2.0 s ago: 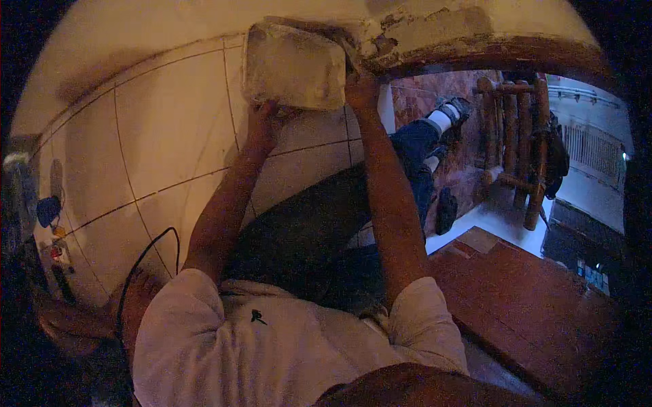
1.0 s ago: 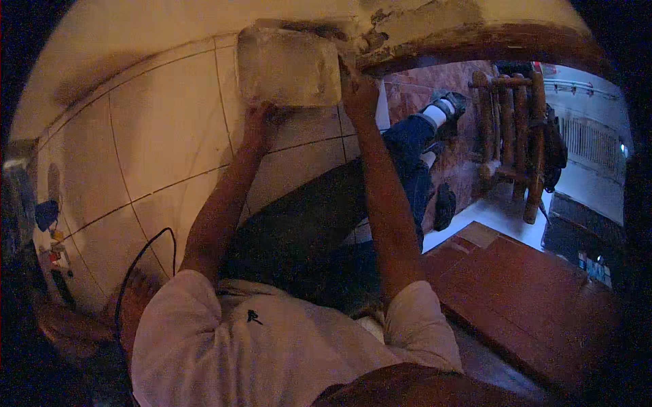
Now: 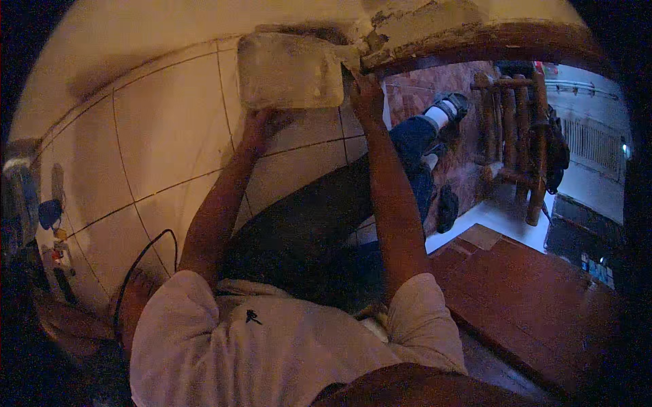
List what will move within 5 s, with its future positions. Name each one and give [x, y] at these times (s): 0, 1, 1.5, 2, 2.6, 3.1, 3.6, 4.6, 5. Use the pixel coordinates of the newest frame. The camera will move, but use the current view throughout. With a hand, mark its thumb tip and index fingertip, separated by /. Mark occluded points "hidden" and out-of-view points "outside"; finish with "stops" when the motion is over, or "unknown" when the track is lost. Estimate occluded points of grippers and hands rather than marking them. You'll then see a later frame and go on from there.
rectangular translucent plastic tub: [290, 71] [290, 72] [290, 72] [289, 71] [284, 67] [297, 63] [297, 65] [304, 74] [304, 77]
metal putty knife: [350, 61] [364, 73] [384, 71] [365, 84] [324, 104] [318, 97] [323, 92] [323, 103] [320, 106]
left hand: [270, 106]/[274, 101] [283, 113]/[280, 105] [284, 112]/[284, 106] [279, 112]/[278, 109] [260, 98]/[261, 95] [272, 82]/[270, 70] [266, 88]/[268, 79] [268, 64]/[265, 57] [273, 64]/[270, 56]
right hand: [355, 81]/[353, 67] [367, 100]/[369, 90] [381, 94]/[385, 87] [368, 110]/[371, 101] [339, 118]/[341, 107] [336, 110]/[333, 103] [340, 110]/[337, 100] [342, 118]/[339, 108] [338, 112]/[338, 106]

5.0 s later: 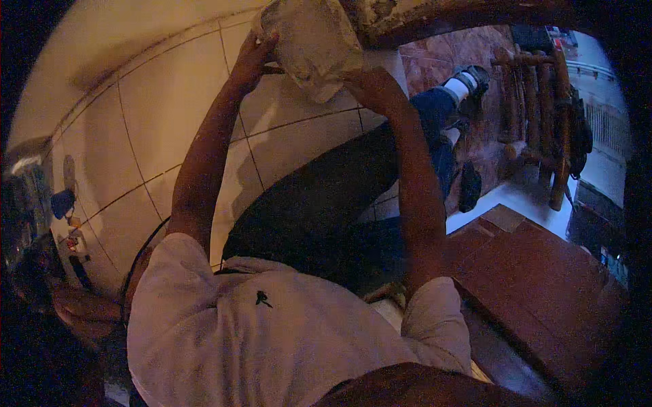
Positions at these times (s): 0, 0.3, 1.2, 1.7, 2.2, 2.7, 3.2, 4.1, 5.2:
metal putty knife: [331, 75] [326, 76] [341, 75] [344, 64] [374, 51] [399, 48] [419, 42] [427, 29] [401, 21]
left hand: [276, 34]/[273, 29] [280, 34]/[276, 29] [290, 60]/[286, 50] [293, 51]/[280, 40] [296, 53]/[284, 47] [303, 60]/[291, 54] [303, 58]/[294, 52] [304, 58]/[292, 50] [309, 60]/[294, 50]
right hand: [350, 81]/[350, 75] [342, 76]/[339, 71] [356, 79]/[356, 73] [368, 75]/[365, 72] [401, 75]/[390, 72] [409, 78]/[401, 72] [421, 76]/[414, 70] [424, 53]/[413, 43] [416, 41]/[419, 34]

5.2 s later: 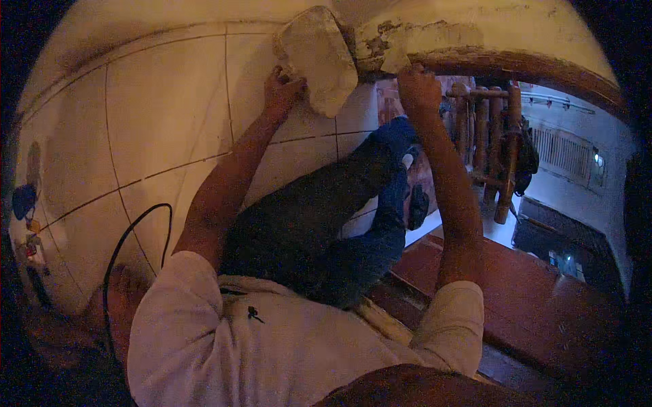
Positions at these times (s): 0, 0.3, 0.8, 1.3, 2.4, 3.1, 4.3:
metal putty knife: [397, 59] [398, 59] [397, 55] [400, 46] [359, 49] [363, 51] [345, 88]
left hand: [304, 79]/[288, 66] [304, 79]/[286, 67] [307, 82]/[296, 69] [304, 84]/[291, 70] [305, 84]/[295, 72] [304, 85]/[298, 75] [301, 93]/[292, 77]
right hand: [406, 78]/[410, 73] [404, 73]/[410, 73] [407, 76]/[410, 74] [401, 65]/[404, 60] [376, 60]/[376, 53] [378, 60]/[374, 51] [360, 103]/[360, 90]

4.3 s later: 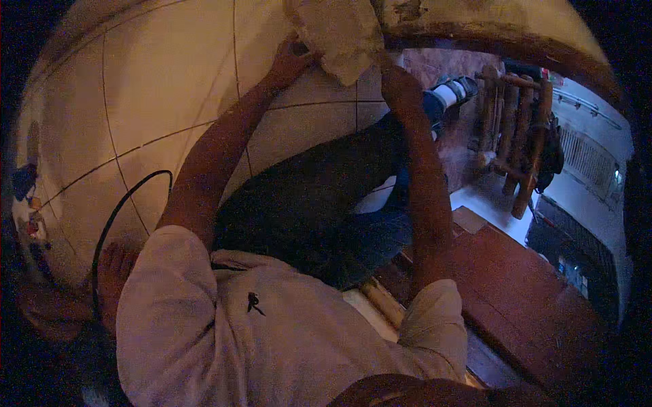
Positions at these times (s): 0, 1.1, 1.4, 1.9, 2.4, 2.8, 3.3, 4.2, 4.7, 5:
rectangular translucent plastic tub: [336, 33] [331, 35] [327, 33] [325, 26] [316, 27] [298, 37] [335, 21] [340, 25] stops
metal putty knife: [372, 53] [354, 67] [350, 67] [352, 67] [365, 56] [360, 56] [387, 51] [434, 35] [453, 35] [452, 29]
left hand: [323, 55]/[313, 37] [312, 43]/[296, 27] [317, 44]/[296, 27] [321, 38]/[297, 25] [309, 48]/[290, 36] [292, 68]/[270, 61] [316, 28]/[308, 24] [326, 35]/[316, 30] [329, 34]/[319, 30] [333, 33]/[320, 28]
right hand: [388, 71]/[389, 57] [376, 79]/[372, 69] [374, 84]/[369, 72] [378, 82]/[369, 73] [387, 85]/[377, 71] [382, 88]/[373, 73] [401, 83]/[390, 66] [415, 74]/[417, 58] [418, 61]/[421, 46] [444, 56]/[445, 47]

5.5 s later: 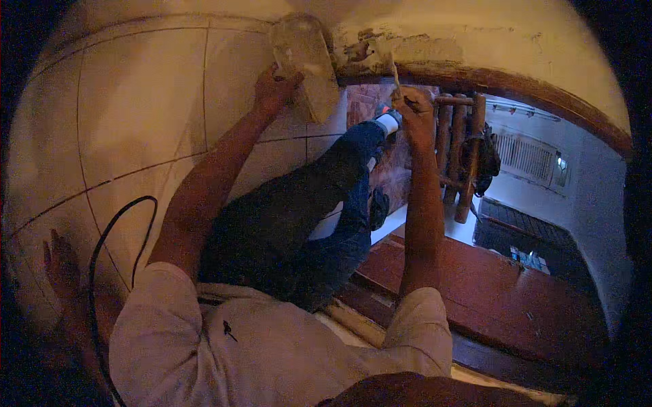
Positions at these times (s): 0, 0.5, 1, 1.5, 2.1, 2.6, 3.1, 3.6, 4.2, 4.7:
rectangular translucent plastic tub: [305, 67] [302, 70] [303, 71] [302, 71] [300, 72] [299, 72] [295, 70] [272, 79] [287, 80] [322, 86]
metal putty knife: [395, 73] [386, 62] [389, 71] [400, 58] [383, 54] [369, 81] [340, 91] [314, 106] [343, 102] [348, 120]
left hand: [301, 76]/[290, 70] [299, 80]/[289, 74] [300, 81]/[292, 72] [297, 84]/[288, 75] [292, 85]/[283, 75] [290, 88]/[282, 81] [287, 86]/[278, 75] [255, 100]/[238, 90] [270, 95]/[252, 83] [298, 79]/[287, 68]
right hand: [399, 100]/[400, 91] [393, 73]/[392, 60] [409, 88]/[409, 75] [403, 82]/[402, 63] [395, 85]/[394, 72] [384, 106]/[382, 94] [361, 116]/[358, 101] [336, 127]/[333, 114] [353, 130]/[356, 116] [368, 142]/[364, 129]

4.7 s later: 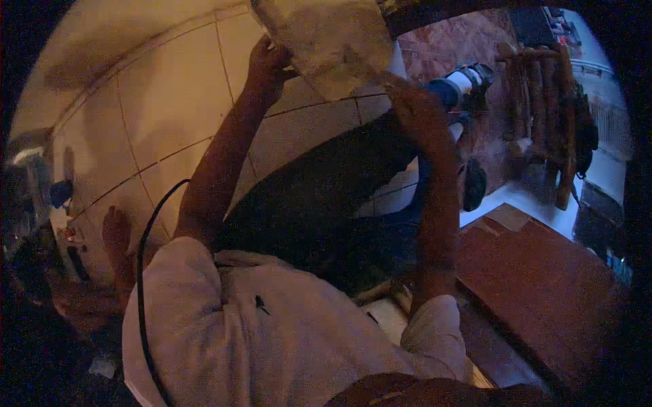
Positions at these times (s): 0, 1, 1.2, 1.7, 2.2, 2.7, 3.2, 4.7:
rectangular translucent plastic tub: [326, 43] [299, 44] [285, 50] [262, 53] [249, 63] [243, 78] [297, 40] [309, 45]
metal putty knife: [362, 69] [287, 58] [288, 81] [311, 65] [303, 70] [289, 81] [353, 55] [320, 54]
left hand: [290, 43]/[286, 37] [274, 68]/[274, 50] [261, 71]/[265, 56] [240, 78]/[242, 59] [240, 81]/[246, 68] [242, 94]/[251, 86] [257, 44]/[266, 22] [269, 32]/[282, 16]
right hand: [394, 91]/[388, 77] [302, 93]/[301, 75] [305, 113]/[304, 101] [327, 94]/[322, 80] [320, 88]/[328, 66] [315, 78]/[318, 53] [383, 78]/[382, 60] [352, 67]/[347, 54]

